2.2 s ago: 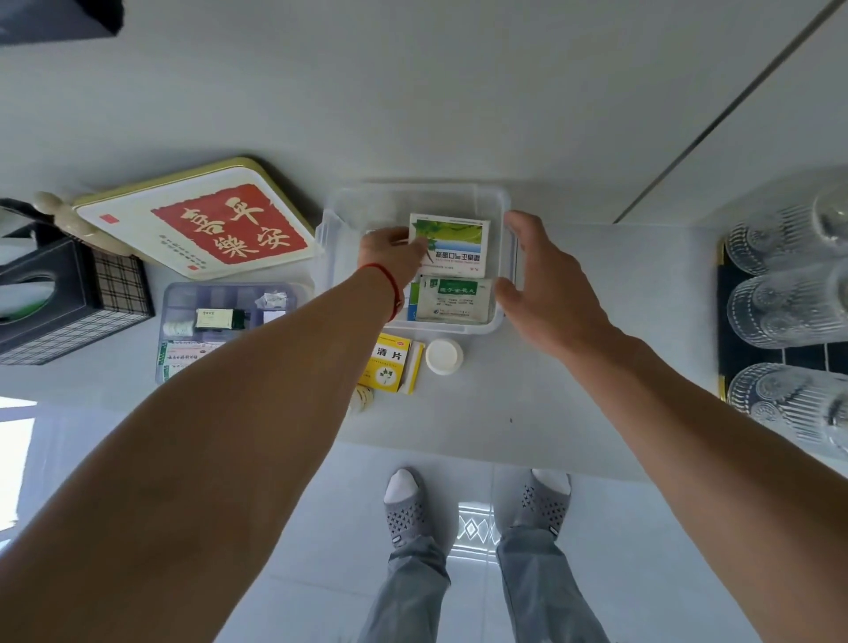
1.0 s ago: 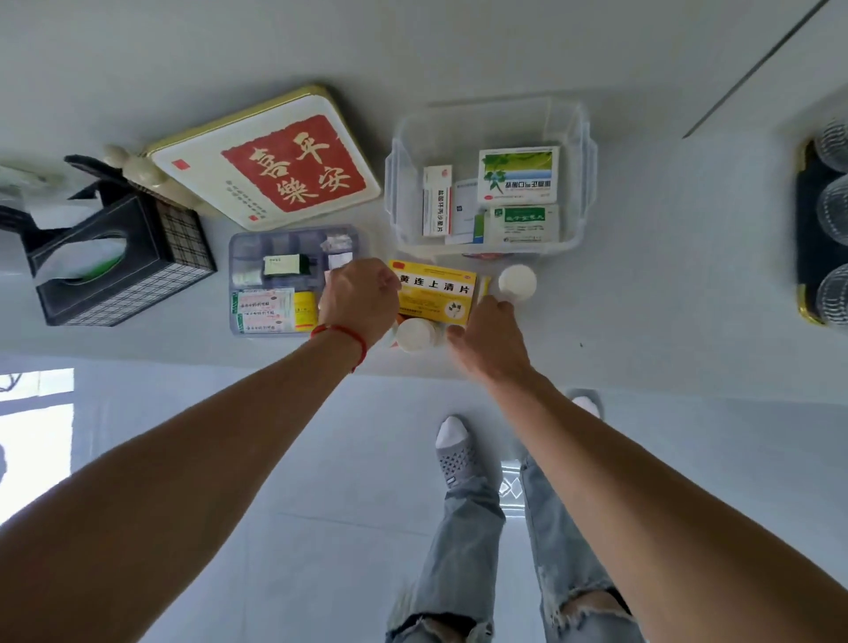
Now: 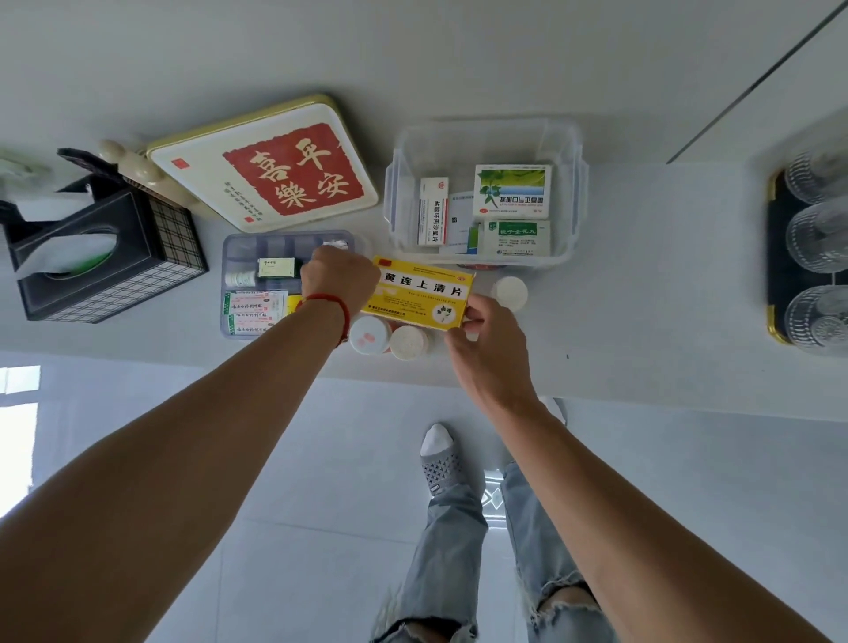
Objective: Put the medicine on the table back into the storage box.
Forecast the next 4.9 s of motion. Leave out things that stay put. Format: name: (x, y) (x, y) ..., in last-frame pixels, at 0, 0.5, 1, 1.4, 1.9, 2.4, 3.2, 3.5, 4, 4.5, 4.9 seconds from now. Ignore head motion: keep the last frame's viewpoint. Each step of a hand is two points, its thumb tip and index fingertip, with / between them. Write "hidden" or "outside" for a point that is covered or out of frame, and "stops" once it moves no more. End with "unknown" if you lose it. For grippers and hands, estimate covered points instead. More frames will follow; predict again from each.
yellow medicine box: (419, 294) (472, 229) (450, 163) (443, 195) (461, 219) stops
orange pill bottle: (371, 334) (371, 334) (371, 334) (371, 334) (371, 334) (397, 288) (446, 203) (439, 221) (425, 177) (424, 196) (424, 196)
pill bottle with beige label: (409, 342) (409, 342) (409, 342) (409, 342) (409, 342) (409, 342) (495, 185) (474, 206) (460, 195) stops
left hand: (358, 262)/(355, 269) (411, 268)/(390, 239) (399, 202)/(407, 191) (398, 218)/(401, 196) (395, 226)/(406, 194) (377, 368)/(382, 311) (444, 158)/(440, 159) (462, 174)/(439, 159) (443, 226)/(464, 184) (449, 231)/(453, 196) (447, 320)/(460, 274)
right hand: (446, 323)/(445, 304) (515, 223)/(515, 203) (486, 152)/(463, 117) (472, 180)/(461, 151) (487, 217)/(459, 217) (400, 372)/(401, 321) (497, 135)/(498, 154) (473, 163)/(488, 171) (489, 195)/(473, 191) (507, 292)/(515, 265) (523, 314)/(513, 280)

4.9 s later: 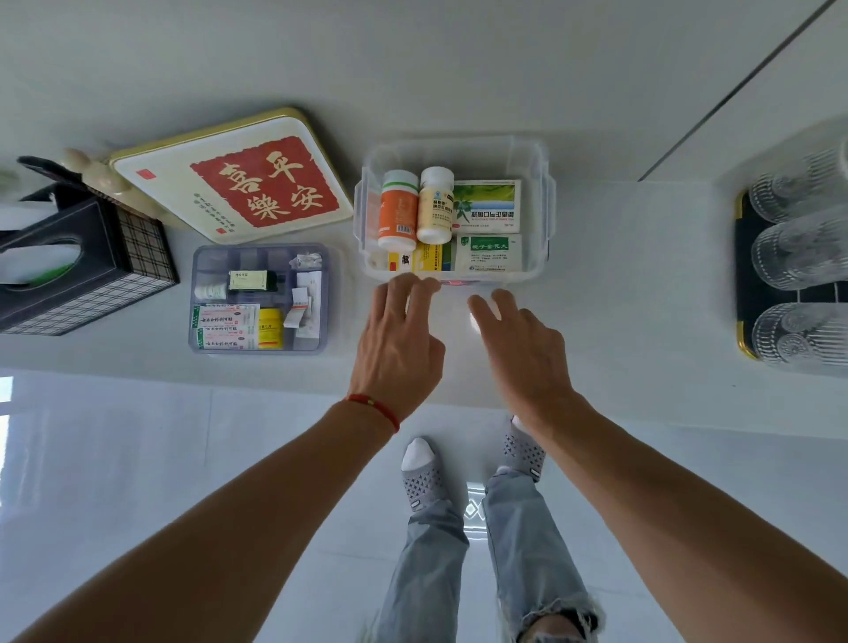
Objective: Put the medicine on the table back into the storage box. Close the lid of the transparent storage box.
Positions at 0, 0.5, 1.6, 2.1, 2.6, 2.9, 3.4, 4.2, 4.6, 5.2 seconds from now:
white pill bottle: (477, 320) (481, 306) (470, 201) (471, 196) (471, 196) (471, 196) (471, 196) hidden hidden hidden
purple compartment tray of medicines: (260, 298) (260, 298) (260, 298) (260, 298) (250, 303) (233, 306) (313, 231) (450, 202) (451, 207) (450, 209)
left hand: (416, 337)/(429, 290) (500, 335)/(472, 308) (400, 297)/(399, 263) (244, 329)/(251, 307) (183, 293)/(203, 308) (148, 299)/(167, 310) (198, 243)/(220, 239) (353, 225)/(375, 200) (350, 215)/(358, 189) (363, 207)/(356, 185)
right hand: (495, 330)/(485, 296) (476, 313)/(506, 258) (481, 220)/(488, 207) (324, 321)/(313, 312) (288, 329)/(308, 296) (272, 318)/(274, 298) (411, 237)/(417, 254) (528, 212)/(529, 219) (543, 217)/(556, 184) (537, 220)/(533, 219)

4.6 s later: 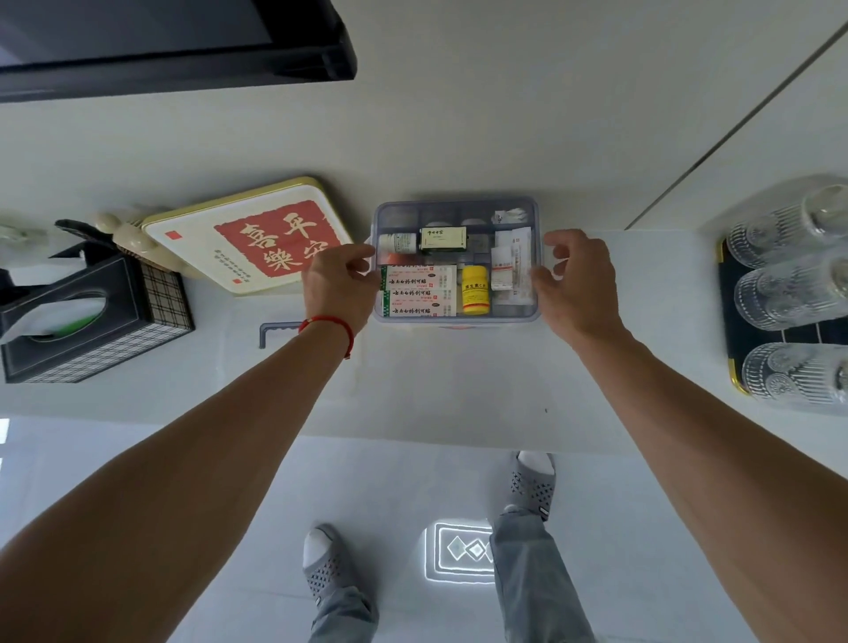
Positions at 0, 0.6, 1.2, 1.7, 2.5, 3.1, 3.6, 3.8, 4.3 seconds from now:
transparent lid with dark handle: (285, 341) (285, 341) (282, 347) (271, 353) (450, 244) (454, 253) stops
left hand: (364, 269)/(370, 245) (375, 261)/(369, 241) (243, 385)/(221, 351) (215, 370)/(209, 355) (357, 253)/(352, 233) (372, 253)/(379, 256) (518, 296)/(514, 233) stops
right hand: (540, 268)/(550, 238) (535, 270)/(530, 268) (328, 390)/(347, 345) (317, 386)/(342, 348) (523, 273)/(541, 234) (545, 279)/(550, 264) (532, 279)/(558, 266) (531, 287)/(558, 269) (529, 277)/(539, 275)

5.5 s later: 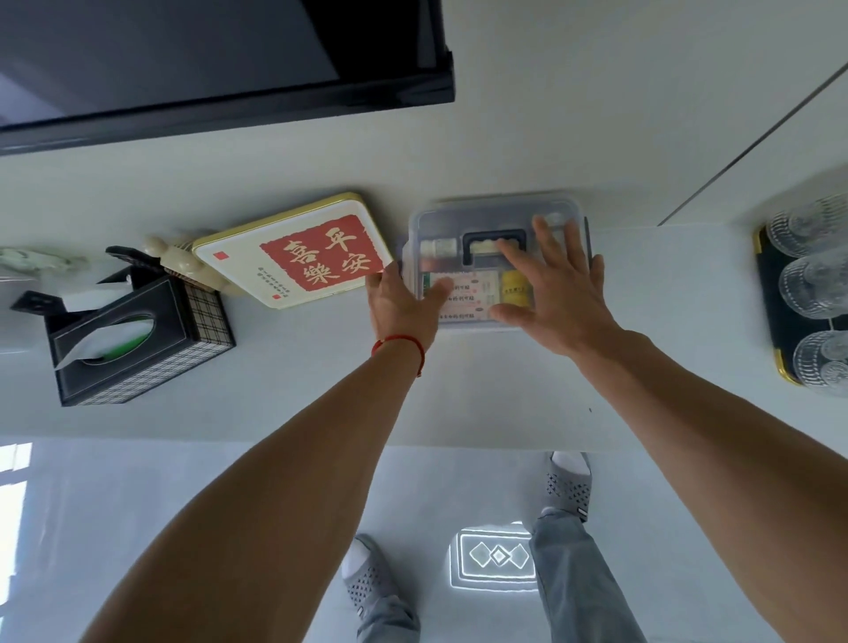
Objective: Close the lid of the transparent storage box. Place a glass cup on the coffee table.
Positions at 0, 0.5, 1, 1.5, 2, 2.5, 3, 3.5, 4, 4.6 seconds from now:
ribbed clear glass cup: (823, 361) (823, 361) (823, 361) (823, 361) outside hidden hidden hidden hidden outside
left hand: (445, 274)/(407, 264) (441, 274)/(417, 261) (638, 325)/(654, 286) outside/(820, 349) outside unknown
right hand: (493, 306)/(507, 235) (493, 305)/(505, 235) (680, 341)/(693, 292) outside outside unknown

